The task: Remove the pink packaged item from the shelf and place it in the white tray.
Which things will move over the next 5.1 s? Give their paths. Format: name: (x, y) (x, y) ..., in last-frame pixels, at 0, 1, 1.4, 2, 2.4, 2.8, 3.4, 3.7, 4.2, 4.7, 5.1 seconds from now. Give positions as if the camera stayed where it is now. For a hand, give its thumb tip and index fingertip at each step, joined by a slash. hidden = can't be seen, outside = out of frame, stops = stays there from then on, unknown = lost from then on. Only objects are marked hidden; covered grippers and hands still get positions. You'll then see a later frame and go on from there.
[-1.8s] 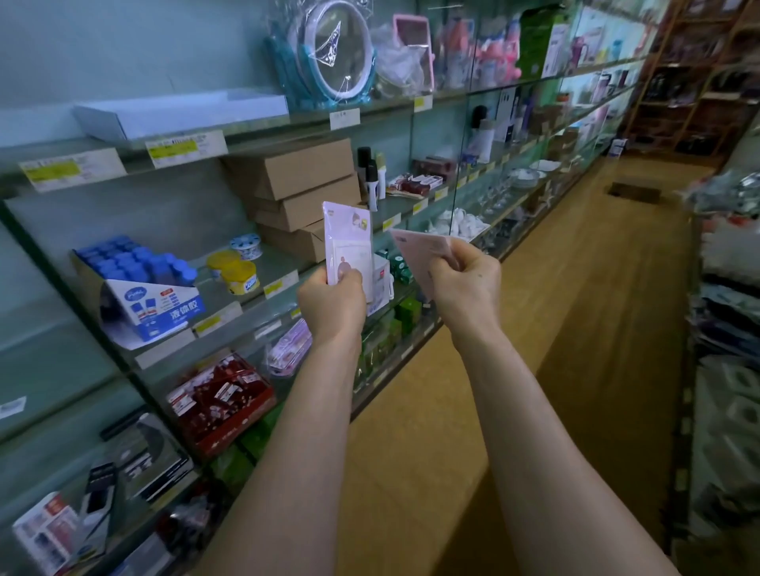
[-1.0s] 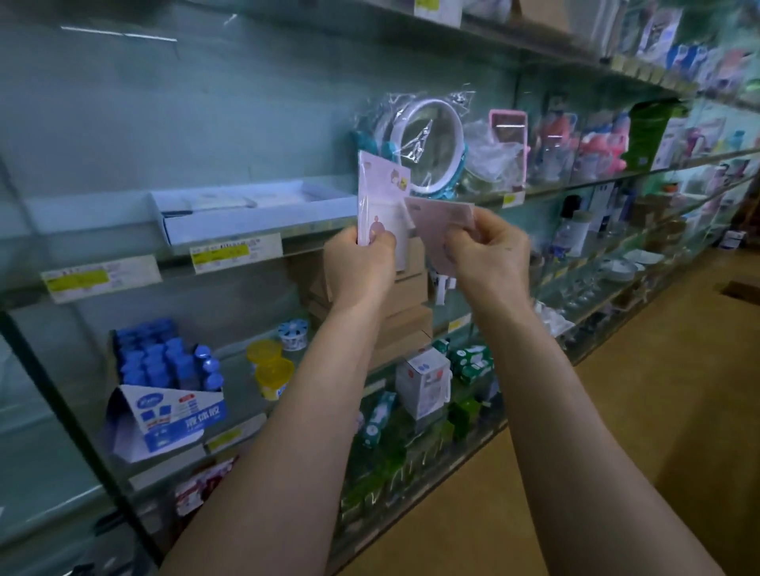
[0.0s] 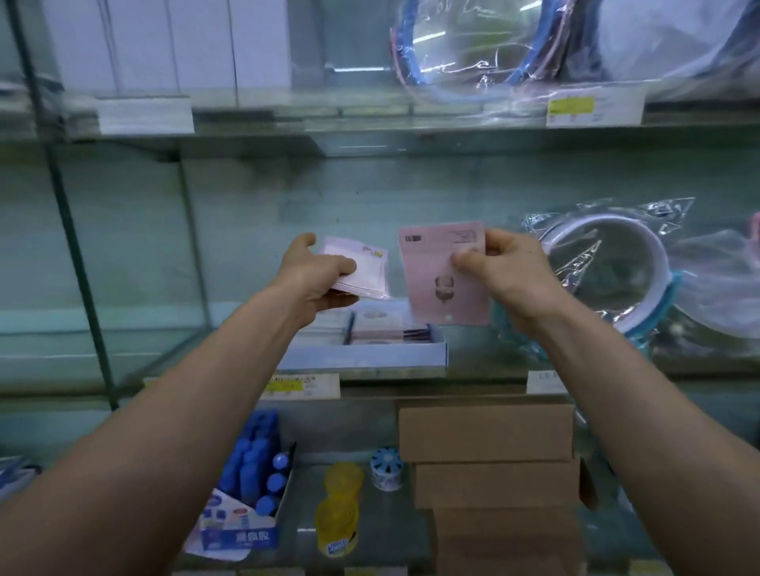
lilac-pink cartoon memo packet: (357, 267) (321, 288) (302, 295) (325, 285) (318, 276) (319, 284) (330, 288) (332, 289) (338, 276) (358, 283) (368, 280)
pink cartoon memo packet: (444, 273) (346, 279) (356, 299) (380, 306) (398, 339) (389, 346) stops
left hand: (351, 267)/(323, 238) (335, 266)/(341, 272) (322, 281)/(327, 280) (333, 266)/(335, 273) (311, 272)/(317, 264) (310, 280)/(310, 259) (317, 287)/(324, 281) (321, 293)/(323, 289) (323, 280)/(322, 275) (348, 292)/(346, 284) (347, 281)/(349, 285)
right hand: (456, 253)/(447, 238) (351, 279)/(339, 263) (383, 288)/(375, 267) (348, 309)/(345, 282) (368, 341)/(359, 332) (360, 353)/(361, 340) (361, 287)/(361, 297) (354, 305)/(341, 287) (370, 273)/(361, 277) (385, 271)/(377, 271) (388, 275)/(380, 278)

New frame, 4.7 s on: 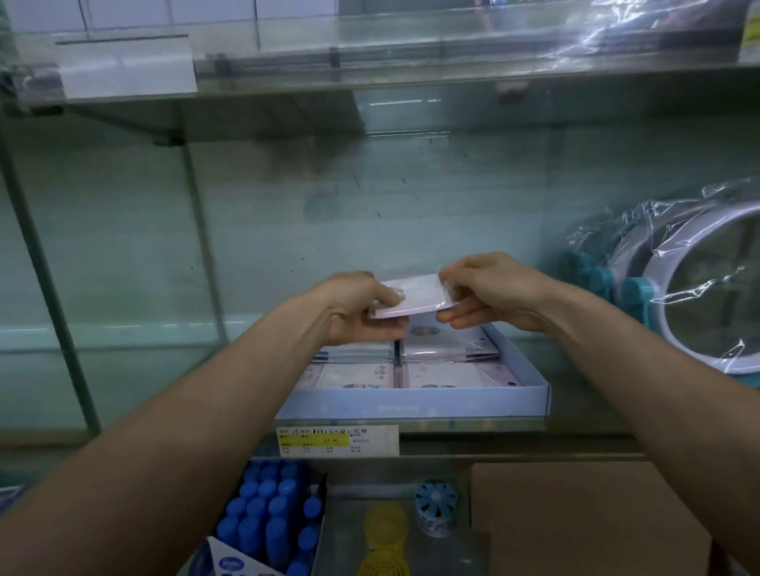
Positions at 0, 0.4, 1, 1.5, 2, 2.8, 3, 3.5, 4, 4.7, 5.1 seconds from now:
lilac-pink cartoon memo packet: (412, 296) (424, 291) (436, 339) (444, 338) (434, 337) (429, 336) (429, 336) hidden hidden hidden hidden
left hand: (399, 307)/(398, 297) (397, 293)/(401, 298) (407, 325)/(406, 314) (410, 341)/(417, 338) (396, 332)/(400, 330) (382, 363)/(392, 339) (392, 349)/(390, 323) (335, 408)/(252, 338) outside unknown
right hand: (447, 280)/(437, 281) (452, 286)/(440, 289) (441, 349)/(438, 328) (455, 341)/(436, 332) (441, 347)/(426, 328) (422, 383)/(424, 352) (428, 356)/(428, 322) (427, 420)/(412, 379) outside unknown

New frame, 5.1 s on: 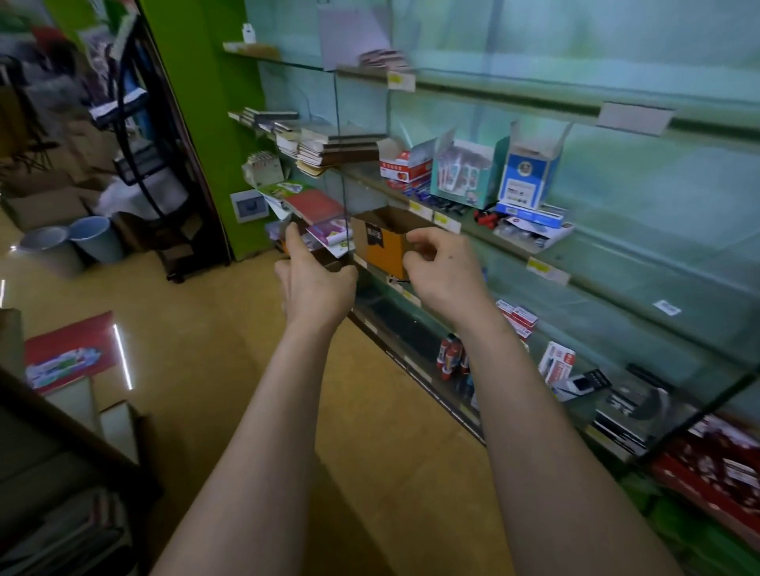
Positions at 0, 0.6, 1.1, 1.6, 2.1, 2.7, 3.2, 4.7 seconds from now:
pink and white cartoon memo packet: hidden hidden hidden hidden hidden hidden (371, 42) (362, 17)
left hand: (354, 262)/(287, 218) (340, 199)/(291, 166) (362, 164)/(322, 135) (355, 140)/(325, 110) (324, 101)/(302, 77) (352, 64)/(339, 29) (374, 56)/(381, 55) (359, 24)/(361, 39)
right hand: (407, 245)/(404, 226) (366, 182)/(368, 167) (380, 146)/(381, 137) (372, 125)/(371, 117) (332, 100)/(335, 92) (355, 60)/(359, 51) (392, 66)/(409, 62) (371, 57)/(378, 52)

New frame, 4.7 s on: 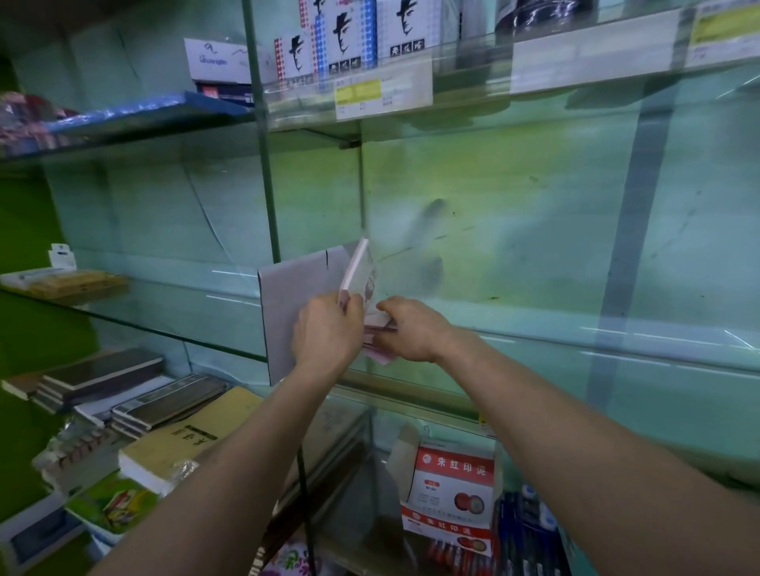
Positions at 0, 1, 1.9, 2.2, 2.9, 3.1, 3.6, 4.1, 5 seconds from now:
pink and white cartoon memo packet: (359, 277) (368, 293) (637, 328) outside hidden hidden hidden hidden hidden
pink cartoon memo packet: (379, 323) (427, 291) outside outside hidden hidden hidden hidden hidden
left hand: (355, 292)/(357, 314) (363, 299)/(361, 312) (636, 350)/(621, 354) outside unknown
right hand: (373, 336)/(378, 320) (460, 282)/(455, 295) outside unknown

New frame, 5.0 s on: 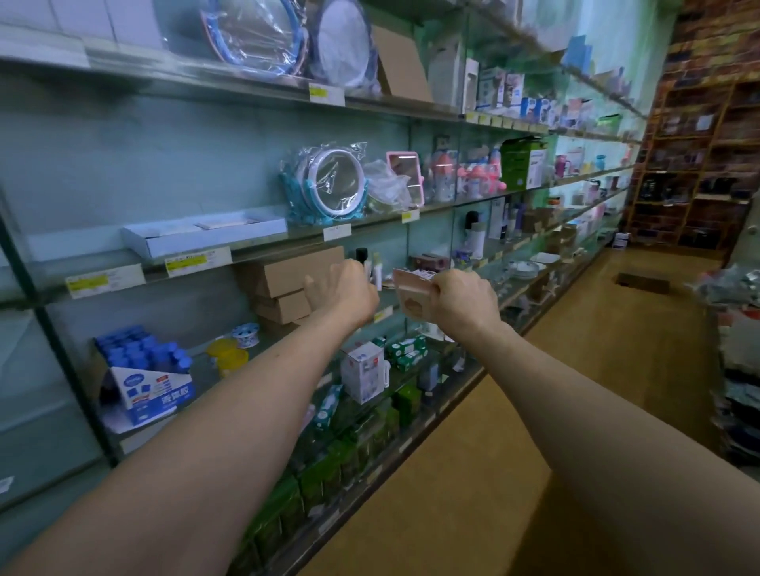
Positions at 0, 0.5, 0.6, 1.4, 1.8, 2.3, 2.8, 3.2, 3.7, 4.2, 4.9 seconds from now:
pink and white cartoon memo packet: hidden (321, 227) (314, 213) (196, 191) (183, 190) (172, 184) (182, 179) (168, 181) (154, 183) (170, 186) (214, 184)
pink cartoon memo packet: (416, 296) (349, 248) (338, 233) (243, 184) (231, 184) (236, 188) (191, 212) (187, 198) (173, 238) (184, 240) (184, 240)
left hand: (367, 277)/(363, 287) (320, 230)/(315, 238) (312, 211)/(308, 224) (187, 186)/(183, 186) (166, 185)/(155, 185) (149, 181)/(148, 181) (159, 178)/(166, 179) (144, 178)/(147, 178) (135, 180)/(134, 180) (150, 188)/(151, 187) (201, 190)/(203, 188)
right hand: (435, 292)/(434, 293) (370, 237)/(369, 245) (357, 220)/(355, 227) (261, 174)/(257, 183) (249, 171)/(254, 186) (252, 175)/(247, 181) (198, 186)/(196, 185) (198, 193)/(192, 190) (189, 222)/(169, 224) (201, 215)/(193, 217) (218, 177)/(217, 181)

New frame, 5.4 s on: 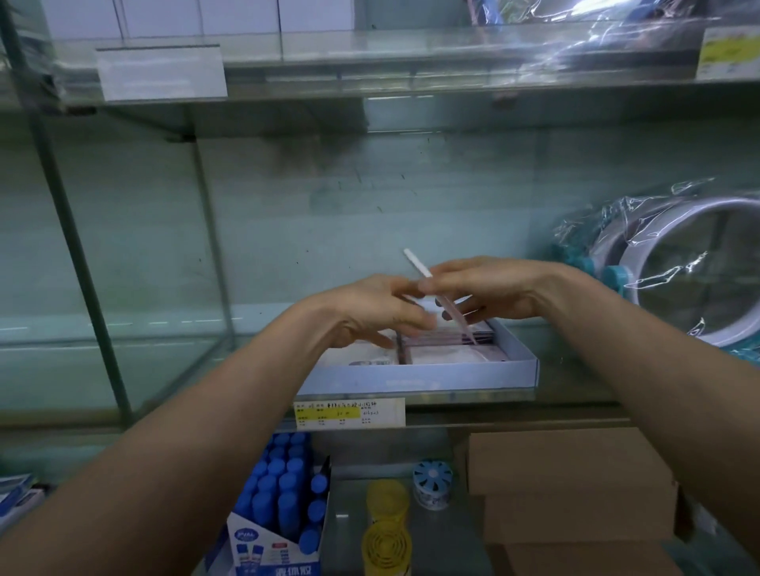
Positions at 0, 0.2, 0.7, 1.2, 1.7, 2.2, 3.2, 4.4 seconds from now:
pink and white cartoon memo packet: (439, 297) (446, 328) (457, 354) (469, 353) (465, 352) (465, 352) hidden hidden
left hand: (434, 324)/(431, 299) (379, 335)/(395, 332) (390, 353)/(398, 343) (397, 338)/(391, 330) (362, 334)/(364, 310) (210, 366)/(142, 333) outside unknown
right hand: (415, 290)/(416, 293) (447, 349)/(422, 316) (433, 371)/(422, 357) (411, 362)/(394, 342) (403, 345)/(405, 325) (285, 347)/(264, 347) outside unknown

